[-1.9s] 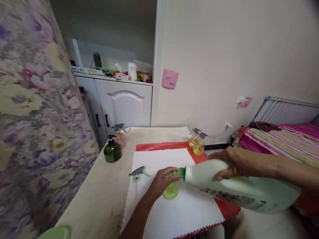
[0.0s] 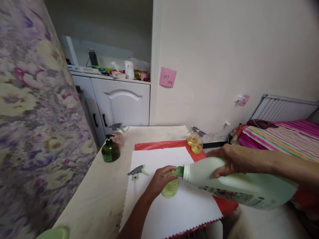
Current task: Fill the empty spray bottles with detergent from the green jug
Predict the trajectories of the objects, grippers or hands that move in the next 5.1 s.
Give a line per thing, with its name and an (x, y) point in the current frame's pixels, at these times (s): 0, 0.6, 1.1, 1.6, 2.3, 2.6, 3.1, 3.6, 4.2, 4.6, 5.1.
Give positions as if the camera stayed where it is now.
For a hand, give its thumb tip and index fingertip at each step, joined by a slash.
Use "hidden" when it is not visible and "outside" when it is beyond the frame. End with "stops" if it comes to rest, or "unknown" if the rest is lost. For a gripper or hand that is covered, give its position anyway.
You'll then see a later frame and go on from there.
pale green detergent jug: (239, 183) (239, 183) (240, 183) (240, 183) (240, 183) (241, 183) (240, 183) (238, 185) (232, 203) (212, 168) (176, 148)
right hand: (217, 177)/(207, 166) (217, 178)/(208, 166) (217, 179)/(209, 167) (218, 179)/(210, 167) (217, 177)/(206, 166) (218, 178)/(208, 168) (218, 179)/(208, 168) (218, 179)/(208, 167) (221, 191)/(208, 173) (214, 157)/(210, 145) (184, 148)/(189, 138)

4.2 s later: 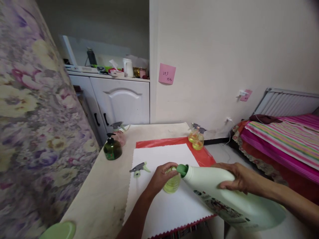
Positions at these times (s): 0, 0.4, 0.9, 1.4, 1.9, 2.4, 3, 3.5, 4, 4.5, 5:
pale green detergent jug: (232, 198) (212, 165) (177, 145) (176, 149) stops
ribbed yellow-green spray bottle: (172, 181) (172, 180) (171, 178) (172, 179) (170, 182) (169, 182) (166, 191) stops
grey and green trigger spray head: (139, 169) (139, 169) (139, 169) (139, 169) (139, 170) (140, 169) (125, 141) (143, 142) (162, 162) (161, 167) (163, 168)
left hand: (177, 172)/(179, 168) (177, 172)/(179, 165) (175, 175)/(177, 167) (174, 177)/(176, 166) (138, 168)/(139, 169) (139, 169)/(135, 175) (132, 150)/(130, 144) (154, 151)/(149, 144) (168, 169)/(165, 164) (168, 175)/(165, 169) (168, 176)/(168, 169)
right hand: (220, 187)/(208, 170) (214, 153)/(210, 142) (184, 145)/(189, 135) (189, 156)/(194, 147) (168, 190)/(174, 170) (166, 191)/(173, 171) (164, 206)/(166, 178) (163, 206)/(166, 176) stops

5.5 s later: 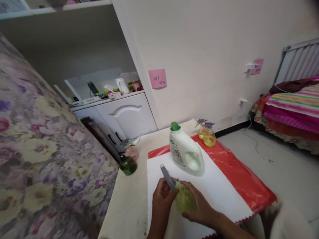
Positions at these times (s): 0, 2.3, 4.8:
ribbed yellow-green spray bottle: (185, 200) hidden (183, 215)
grey and green trigger spray head: (168, 178) (161, 180) (158, 189)
left hand: (179, 188)/(174, 181) (163, 190)/(167, 182) (164, 190)/(168, 186)

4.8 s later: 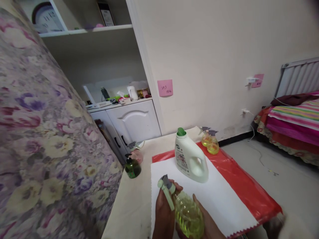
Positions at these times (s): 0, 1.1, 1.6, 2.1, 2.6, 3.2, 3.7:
ribbed yellow-green spray bottle: (189, 215) (187, 209) (187, 209) (190, 217) (187, 216) (190, 209) (201, 209)
grey and green trigger spray head: (166, 187) (166, 185) (167, 185) (175, 189) (175, 186) (179, 179) (194, 184)
left hand: (172, 188)/(176, 185) (172, 188)/(173, 182) (173, 188)/(174, 184) (178, 190)/(182, 189) (177, 190)/(180, 187) (190, 200)/(182, 181) (202, 211)/(196, 182)
right hand: (186, 197)/(175, 198) (192, 197)/(180, 209) (192, 194)/(178, 202) (194, 196)/(179, 208) (191, 200)/(179, 212) (197, 204)/(186, 199) (203, 238)/(193, 191)

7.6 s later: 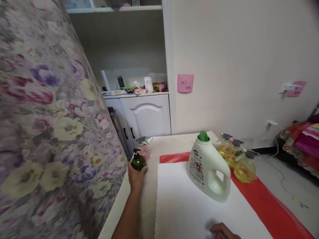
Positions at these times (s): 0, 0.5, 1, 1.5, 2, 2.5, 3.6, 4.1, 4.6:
dark green round bottle: (138, 163) (138, 164) (153, 172) outside outside outside outside outside outside
black pump head: (136, 152) (136, 152) (146, 156) outside outside (244, 234) (247, 224) (245, 223) (241, 229)
left hand: (145, 166)/(133, 160) (144, 165)/(132, 159) (155, 171)/(146, 161) outside/(200, 212) (218, 237)/(212, 209) (225, 233)/(222, 224) (216, 227)/(214, 210) (220, 231)/(218, 211) (219, 233)/(217, 214)

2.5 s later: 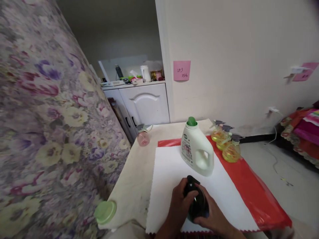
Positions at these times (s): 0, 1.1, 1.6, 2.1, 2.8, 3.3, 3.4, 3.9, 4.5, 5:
dark green round bottle: (198, 205) (196, 202) (196, 202) (195, 202) (195, 203) (195, 202) (195, 202) (195, 201) stops
black pump head: (192, 183) (188, 177) (189, 178) (186, 180) (187, 181) (188, 178) (186, 179) (186, 179) (173, 176) (149, 165)
left hand: (197, 193)/(196, 187) (191, 189)/(193, 179) (193, 191)/(195, 179) (192, 192)/(193, 181) (194, 194)/(191, 180) (192, 192)/(194, 179) (192, 191)/(193, 182) (193, 193)/(192, 177) (180, 183)/(176, 173) (152, 168)/(151, 164)

